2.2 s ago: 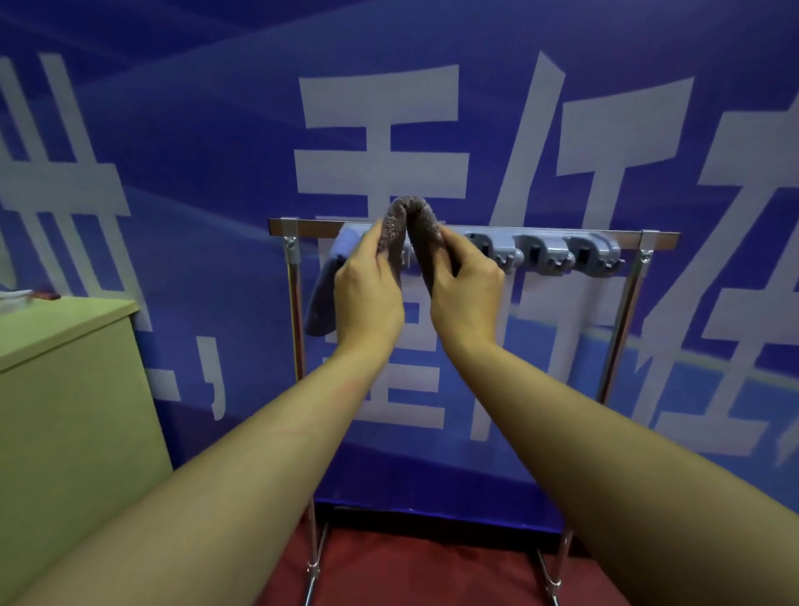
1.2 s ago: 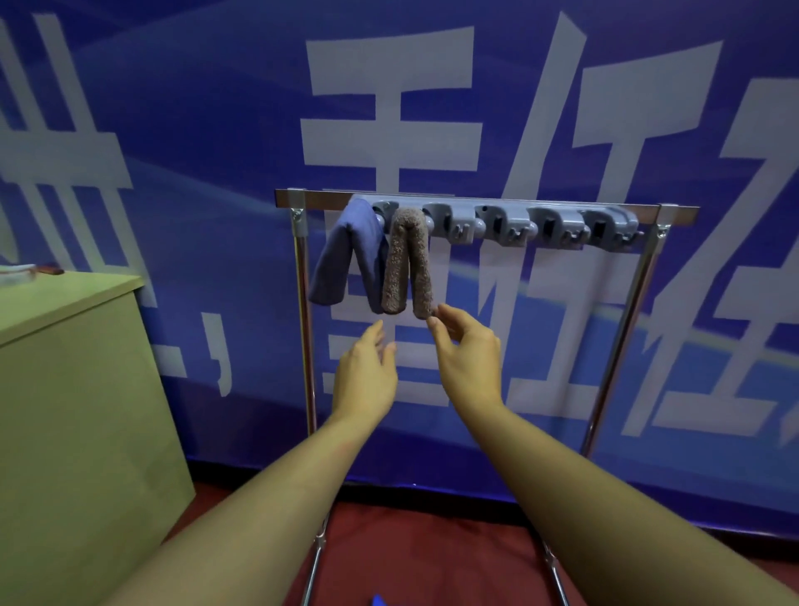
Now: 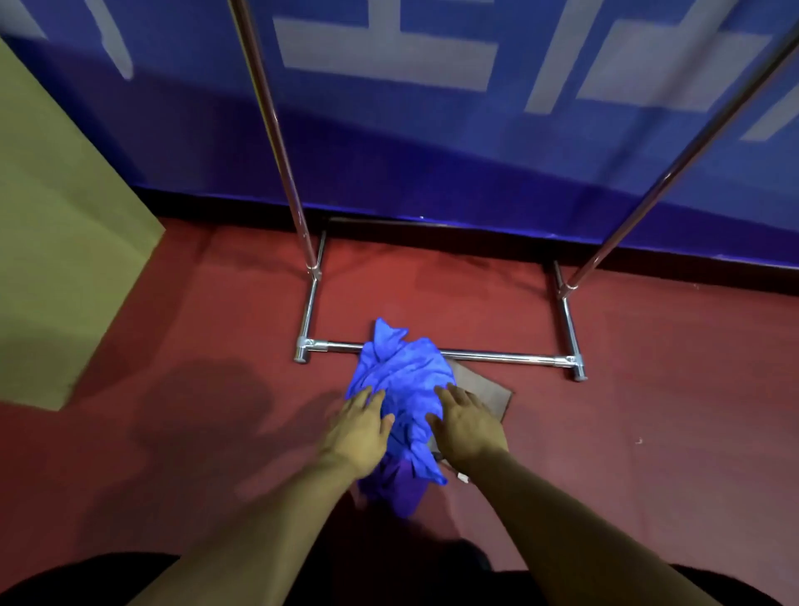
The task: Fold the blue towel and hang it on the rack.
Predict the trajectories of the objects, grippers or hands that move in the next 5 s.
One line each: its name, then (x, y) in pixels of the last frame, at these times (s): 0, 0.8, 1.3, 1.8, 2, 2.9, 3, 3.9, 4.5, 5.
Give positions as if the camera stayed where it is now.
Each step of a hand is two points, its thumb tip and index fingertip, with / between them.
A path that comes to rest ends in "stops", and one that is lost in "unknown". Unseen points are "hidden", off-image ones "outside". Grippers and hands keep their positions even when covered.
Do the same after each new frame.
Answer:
bright blue towel: (407, 400) (404, 395) (408, 388) (408, 404) (417, 382) (387, 309) (383, 301) (424, 360) (422, 324) (432, 313)
left hand: (389, 409)/(379, 383) (376, 399)/(356, 396) (383, 399)/(381, 397) (404, 371)/(401, 379) (402, 353)/(400, 356) (272, 229)/(307, 241) (282, 229)/(321, 229) (266, 301)/(309, 294) (250, 276)/(259, 235) (218, 219)/(208, 197)
right hand: (430, 409)/(438, 380) (425, 391)/(450, 377) (427, 391)/(441, 392) (422, 376)/(423, 369) (420, 365)/(423, 373) (520, 316)/(478, 284) (488, 308)/(481, 255) (572, 276)/(603, 219) (576, 284)/(592, 251) (641, 249)/(637, 246)

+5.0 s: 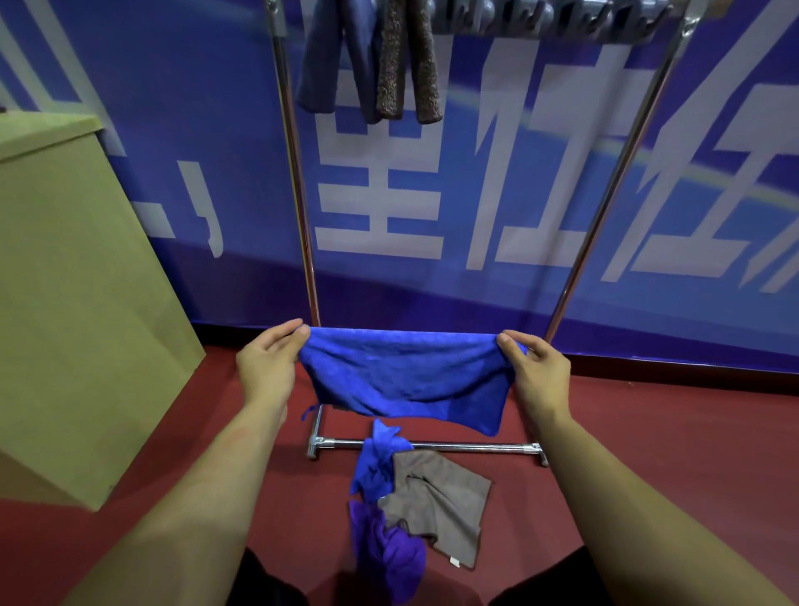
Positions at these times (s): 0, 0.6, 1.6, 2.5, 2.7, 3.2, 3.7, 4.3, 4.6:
bright blue towel: (407, 372) (410, 378) (414, 370) (413, 378) (412, 382) (410, 376) (410, 370) (357, 417) (330, 441)
left hand: (307, 331)/(301, 322) (308, 324)/(305, 320) (329, 352)/(301, 314) (337, 370)/(327, 347) (335, 371)/(328, 353) (333, 364)/(331, 362) (326, 332)/(324, 351) (368, 374)/(356, 372) (380, 398)/(366, 391)
right hand: (502, 338)/(502, 337) (511, 327)/(512, 333) (485, 358)/(517, 315) (483, 366)/(495, 345) (482, 369)/(491, 354) (483, 363)/(490, 371) (488, 347)/(502, 356) (466, 375)/(479, 371) (423, 406)/(431, 389)

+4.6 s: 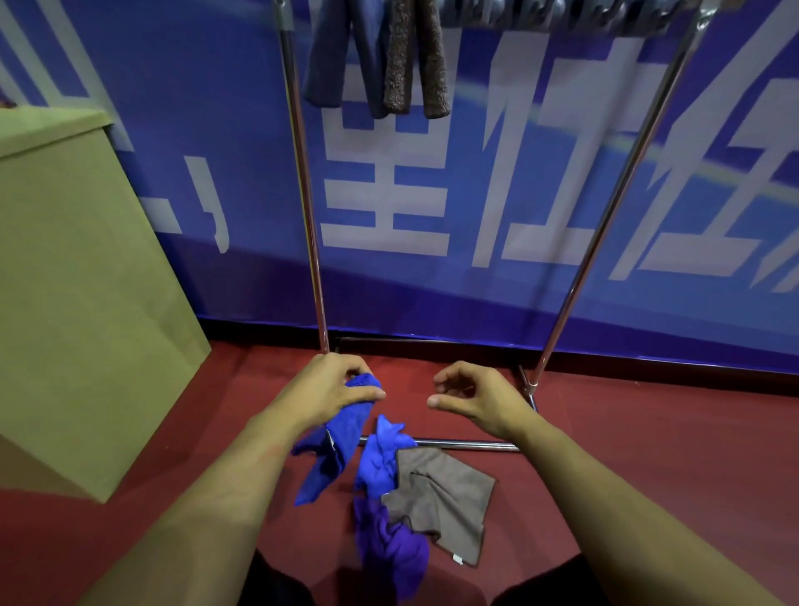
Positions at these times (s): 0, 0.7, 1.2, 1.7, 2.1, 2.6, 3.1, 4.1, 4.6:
bright blue towel: (335, 437) (401, 446) (402, 395) (418, 380) (411, 382) (393, 384) (391, 393) (420, 376) (438, 350)
left hand: (385, 394)/(371, 387) (412, 385)/(401, 372) (405, 350)/(428, 373) (412, 365)/(418, 371) (405, 355)/(416, 361) (382, 329)/(401, 341) (390, 330)/(404, 346) (413, 347)/(434, 357) (424, 340)/(436, 332)
right hand: (428, 403)/(436, 386) (398, 416)/(411, 420) (442, 334)/(428, 336) (463, 327)/(451, 333) (464, 327)/(459, 347) (445, 338)/(443, 345) (406, 365)/(413, 364) (423, 343)/(420, 342) (453, 333)/(445, 330)

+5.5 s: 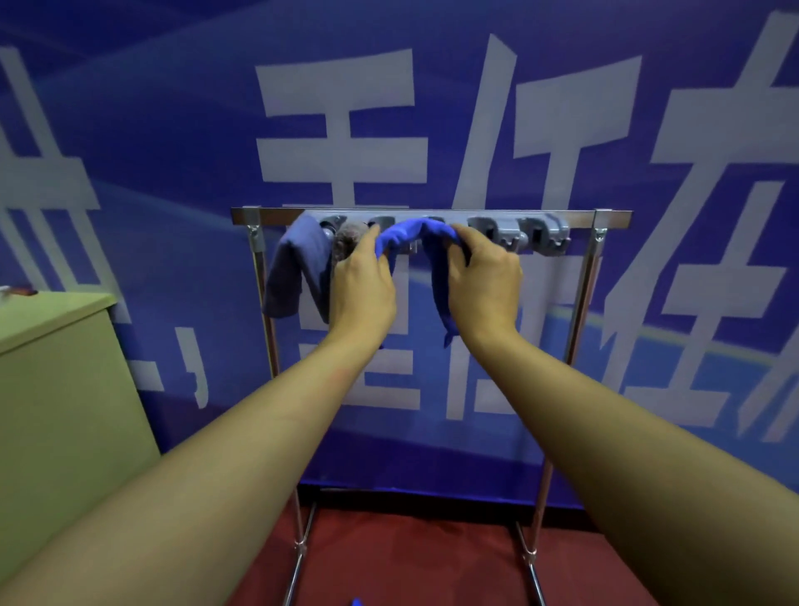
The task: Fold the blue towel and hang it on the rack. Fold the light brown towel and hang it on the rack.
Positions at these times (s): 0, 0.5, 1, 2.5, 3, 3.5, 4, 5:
bright blue towel: (424, 244) (407, 261) (402, 278) hidden hidden hidden hidden (390, 310)
left hand: (375, 252)/(385, 228) (378, 267)/(382, 244) (396, 310)/(393, 287) outside outside outside outside (274, 594)/(257, 550)
right hand: (459, 242)/(448, 224) (432, 263)/(424, 265) (413, 285)/(420, 279) outside outside outside outside (386, 586)/(390, 571)

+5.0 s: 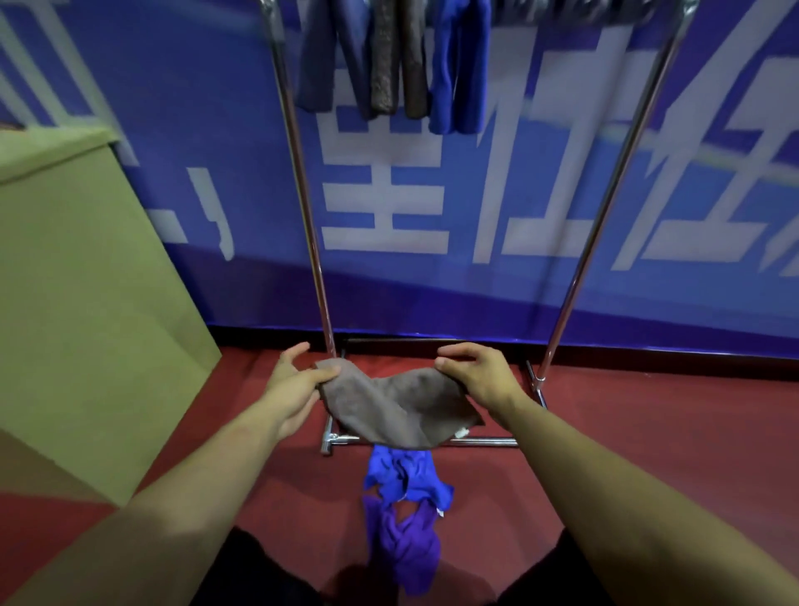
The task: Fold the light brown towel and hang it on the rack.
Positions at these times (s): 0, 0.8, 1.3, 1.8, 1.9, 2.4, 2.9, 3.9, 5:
light brown towel: (399, 406) (409, 373) (414, 359) (416, 366) (417, 371) (417, 363) (416, 362) (415, 361) (413, 356)
left hand: (339, 372)/(316, 345) (328, 343)/(323, 334) (326, 332)/(321, 324) (348, 348)/(325, 315) (349, 350)/(326, 315) (346, 357)/(331, 338) (336, 341)/(343, 341) (335, 337)/(331, 332) (343, 342)/(309, 317)
right hand: (438, 365)/(439, 356) (495, 327)/(493, 329) (506, 320)/(506, 315) (489, 344)/(505, 308) (489, 343)/(507, 307) (490, 348)/(512, 330) (498, 333)/(493, 340) (498, 331)/(493, 326) (488, 339)/(512, 315)

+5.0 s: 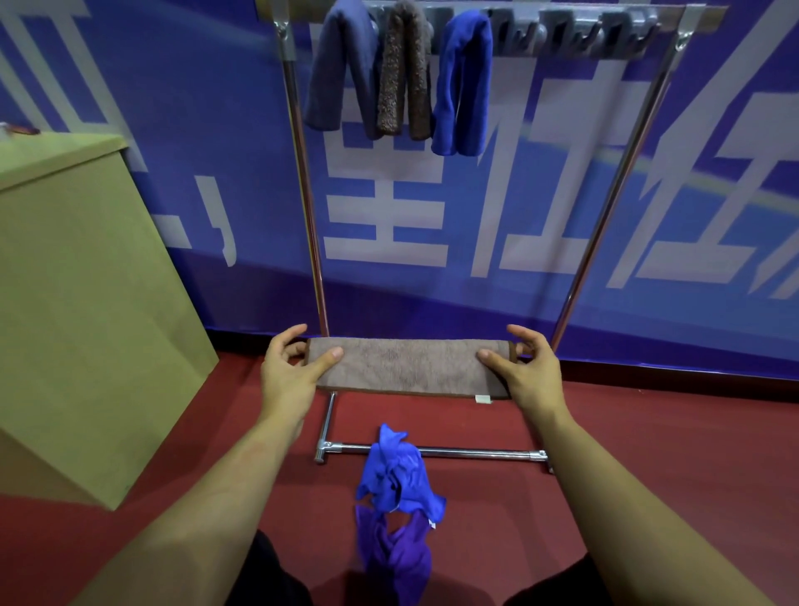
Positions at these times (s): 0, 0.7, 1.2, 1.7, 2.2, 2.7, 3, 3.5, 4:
light brown towel: (409, 367) (408, 399) (363, 436) (410, 451) (414, 389) (387, 395) (381, 399) (393, 392) (414, 383)
left hand: (342, 351)/(310, 326) (351, 354)/(338, 342) (390, 404)/(387, 389) (407, 382)/(400, 363) (416, 386)/(419, 390) (393, 361)/(402, 364) (384, 350)/(402, 364) (383, 349)/(384, 342) (396, 357)/(393, 345)
right hand: (483, 353)/(507, 330) (475, 420)/(485, 403) (423, 430)/(428, 404) (400, 434)/(412, 430) (436, 356)/(433, 360) (463, 336)/(461, 339) (407, 376)/(410, 368) (404, 363)/(405, 371) (423, 358)/(431, 370)

